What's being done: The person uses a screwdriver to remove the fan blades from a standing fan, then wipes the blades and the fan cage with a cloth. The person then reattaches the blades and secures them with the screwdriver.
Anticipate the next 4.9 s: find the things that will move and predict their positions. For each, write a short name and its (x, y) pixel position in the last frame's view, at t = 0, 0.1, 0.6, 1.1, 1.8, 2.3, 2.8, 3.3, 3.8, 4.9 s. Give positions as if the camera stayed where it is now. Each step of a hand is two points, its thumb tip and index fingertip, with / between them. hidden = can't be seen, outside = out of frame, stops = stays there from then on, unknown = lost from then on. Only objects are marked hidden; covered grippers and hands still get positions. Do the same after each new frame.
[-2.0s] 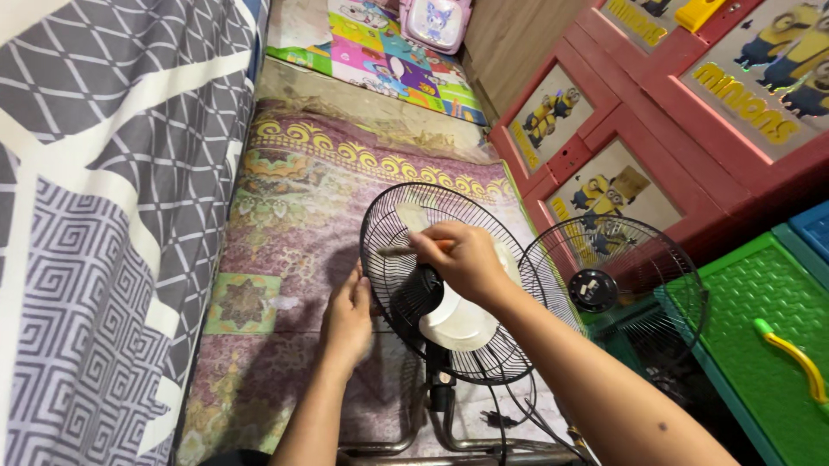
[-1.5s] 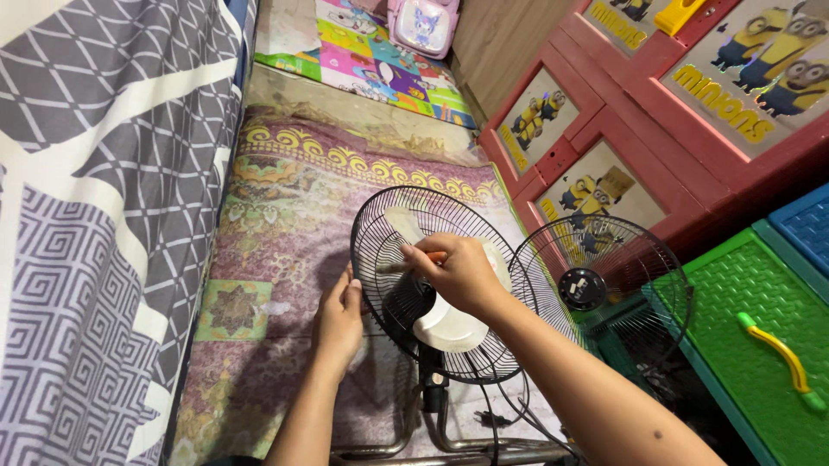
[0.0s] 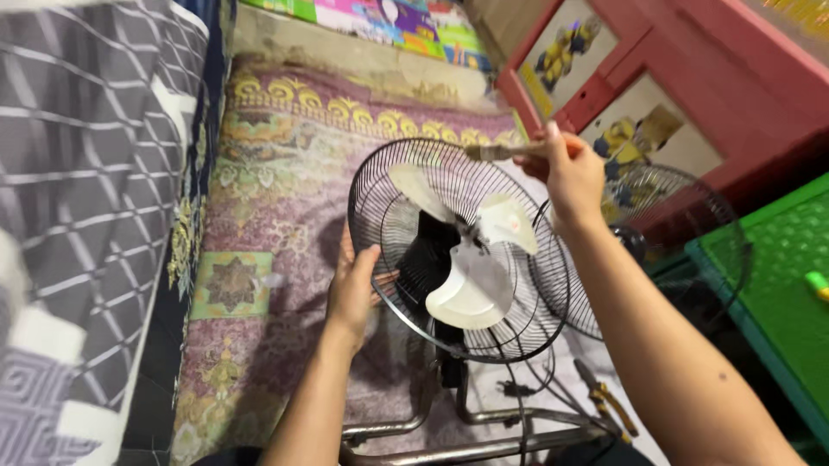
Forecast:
paintbrush with orange-tipped handle: (516, 151) (516, 149) (518, 156) (509, 164) (520, 191) (574, 219) (677, 231) (725, 207) (556, 272) (615, 225)
black standing fan with white blades: (460, 246) (465, 248) (468, 245) (465, 244) (469, 243) (494, 234) (524, 247) (478, 257) (474, 258) (498, 247)
left hand: (373, 252)/(354, 222) (377, 247)/(362, 213) (369, 252)/(362, 225) (370, 253)/(365, 220) (370, 246)/(364, 222) (477, 299)/(452, 260) (502, 299)/(492, 260) (469, 352)/(471, 307) (480, 376)/(469, 314) (522, 310)/(490, 267)
right hand: (553, 128)/(535, 139) (549, 126)/(534, 136) (537, 146)/(530, 147) (516, 143)/(511, 154) (546, 178)/(532, 181) (590, 211)/(576, 214) (716, 209)/(698, 210) (791, 154)/(756, 180) (568, 245)/(568, 250) (659, 223)/(631, 220)

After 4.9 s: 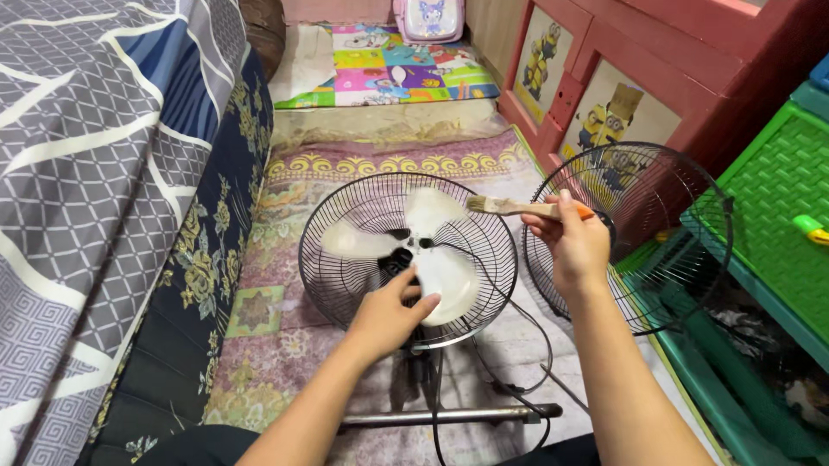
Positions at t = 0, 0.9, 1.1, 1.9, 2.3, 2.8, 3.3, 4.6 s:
paintbrush with orange-tipped handle: (528, 208) (501, 241) (499, 248) (493, 239) (495, 240) (467, 257) (471, 253) (470, 263)
left hand: (437, 304)/(417, 272) (417, 296)/(401, 249) (401, 288)/(372, 243) (398, 286)/(373, 247) (400, 290)/(373, 242) (398, 272)/(375, 252) (418, 296)/(406, 289) (373, 260)/(349, 231)
right hand: (567, 195)/(547, 200) (526, 227)/(515, 230) (517, 232)/(507, 235) (489, 231)/(490, 235) (497, 225)/(498, 229) (477, 242)/(479, 244) (485, 233)/(483, 239) (489, 232)/(485, 236)

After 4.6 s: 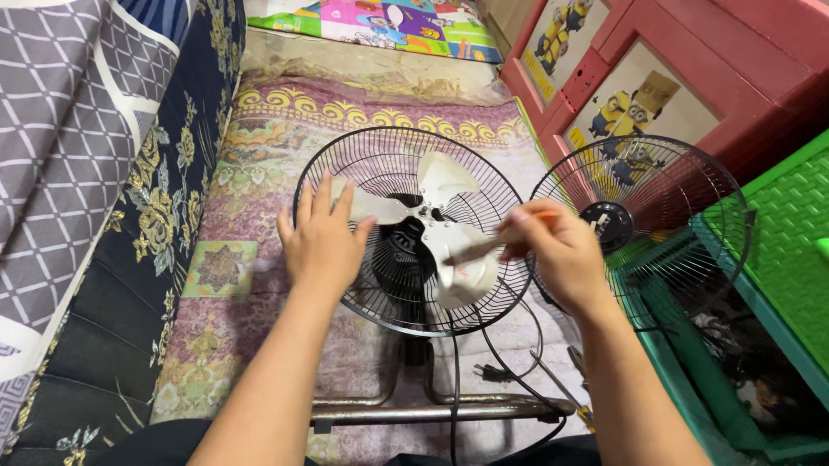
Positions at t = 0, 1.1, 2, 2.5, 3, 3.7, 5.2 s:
paintbrush with orange-tipped handle: (499, 241) (542, 231) (351, 122) (355, 143) (376, 122) (407, 137) (387, 183)
left hand: (373, 220)/(347, 181) (370, 222)/(335, 183) (374, 218)/(301, 170) (373, 216)/(296, 170) (372, 220)/(295, 175) stops
right hand: (529, 208)/(520, 212) (555, 207)/(550, 213) (403, 89)/(394, 107) (391, 91)/(397, 102) (405, 103)/(406, 110) (423, 125)/(432, 125) (459, 138)/(452, 151)

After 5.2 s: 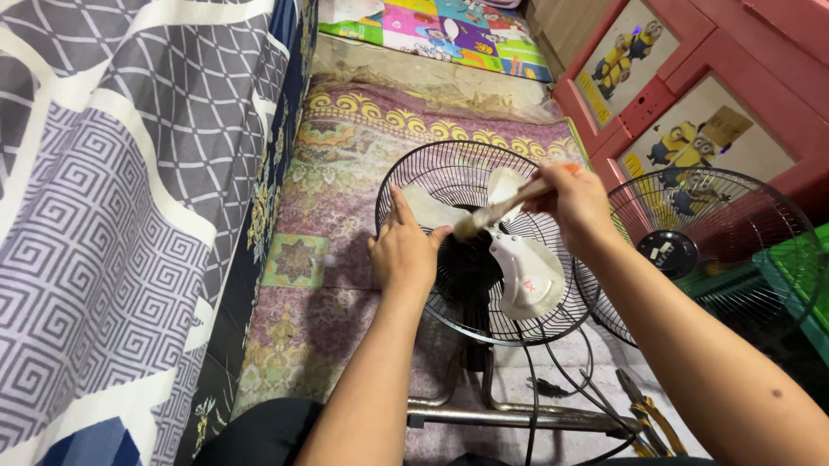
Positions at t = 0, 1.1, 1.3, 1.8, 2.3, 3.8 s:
paintbrush with orange-tipped handle: (510, 203) (577, 217) (705, 257) (659, 390) (651, 385) (651, 385)
black standing fan with white blades: (484, 236) (483, 233) (478, 233) (476, 235) (473, 237) (462, 243)
round black wire front fan grille: (671, 255) (671, 255) (671, 255) (671, 255) (671, 255) (742, 261)
left hand: (449, 228)/(388, 186) (444, 229)/(387, 183) (441, 231)/(386, 186) (430, 230)/(385, 194) (419, 231)/(382, 200) (416, 229)/(401, 203)
right hand: (547, 164)/(538, 175) (586, 201)/(575, 202) (724, 251)/(723, 250) (670, 378)/(670, 375) (748, 347)/(753, 334) outside

